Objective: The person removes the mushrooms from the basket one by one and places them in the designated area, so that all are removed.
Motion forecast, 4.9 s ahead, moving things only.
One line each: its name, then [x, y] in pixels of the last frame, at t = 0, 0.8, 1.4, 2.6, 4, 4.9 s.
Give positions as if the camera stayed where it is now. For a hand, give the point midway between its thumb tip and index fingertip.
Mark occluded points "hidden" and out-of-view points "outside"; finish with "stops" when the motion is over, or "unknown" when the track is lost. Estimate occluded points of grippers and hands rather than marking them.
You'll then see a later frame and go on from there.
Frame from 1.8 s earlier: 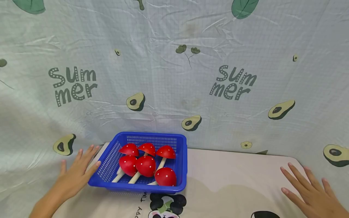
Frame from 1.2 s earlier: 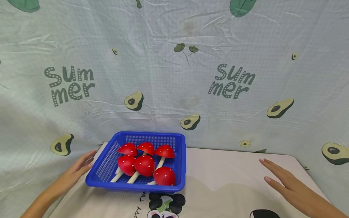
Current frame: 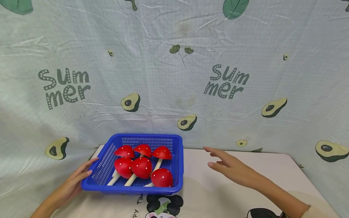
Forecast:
red-capped toy mushroom: [161, 156] [161, 156] [161, 156] [162, 155] [159, 141] [165, 133]
right hand: [203, 155] [176, 143] [163, 141] [156, 150] [154, 137] [158, 128]

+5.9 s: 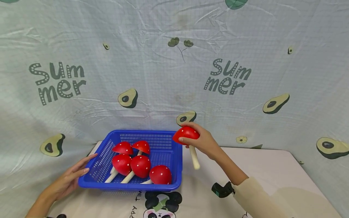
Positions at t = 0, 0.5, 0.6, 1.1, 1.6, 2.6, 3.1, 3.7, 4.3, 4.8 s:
red-capped toy mushroom: [188, 139] [198, 146] [200, 147] [206, 149] [207, 148] [203, 146] [202, 145] [199, 144] [197, 145] [197, 146]
right hand: [180, 132] [192, 140] [194, 140] [199, 143] [201, 141] [197, 139] [197, 138] [194, 137] [192, 138] [191, 140]

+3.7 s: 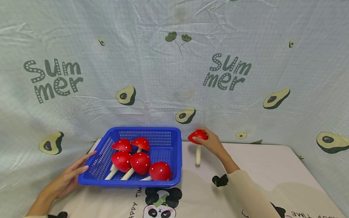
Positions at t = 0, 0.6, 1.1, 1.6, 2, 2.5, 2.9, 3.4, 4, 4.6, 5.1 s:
right hand: [194, 133] [191, 135] [191, 137] [191, 139] [191, 140] [189, 140] [190, 139] [190, 138] [185, 139] [180, 142] [176, 146]

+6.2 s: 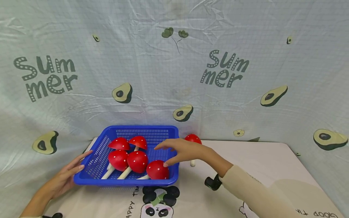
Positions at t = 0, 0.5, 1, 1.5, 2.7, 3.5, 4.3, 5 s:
red-capped toy mushroom: [156, 171] [156, 171] [156, 171] [157, 170] [157, 154] [162, 142] [178, 140] [182, 136]
right hand: [157, 158] [151, 159] [152, 165] [154, 168] [151, 153] [158, 141] [170, 137] [177, 133]

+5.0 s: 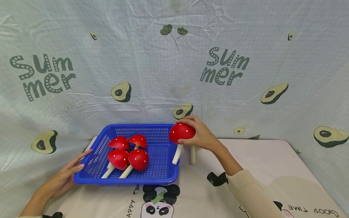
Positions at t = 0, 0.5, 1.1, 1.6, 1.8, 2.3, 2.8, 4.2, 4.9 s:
red-capped toy mushroom: [182, 136] [188, 132] [189, 132] [193, 133] [195, 133] [198, 134] [203, 135] [211, 134] [212, 138]
right hand: [176, 132] [181, 127] [182, 128] [186, 128] [188, 128] [191, 128] [196, 129] [205, 130] [206, 133]

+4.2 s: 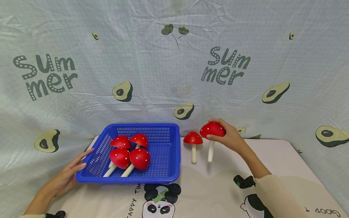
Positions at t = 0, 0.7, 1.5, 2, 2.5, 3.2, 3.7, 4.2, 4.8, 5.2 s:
red-capped toy mushroom: [212, 134] [213, 137] [216, 138] [217, 138] [216, 140] [215, 141] [214, 141] stops
right hand: [206, 129] [207, 133] [208, 133] [209, 133] [208, 135] [208, 136] [207, 137] stops

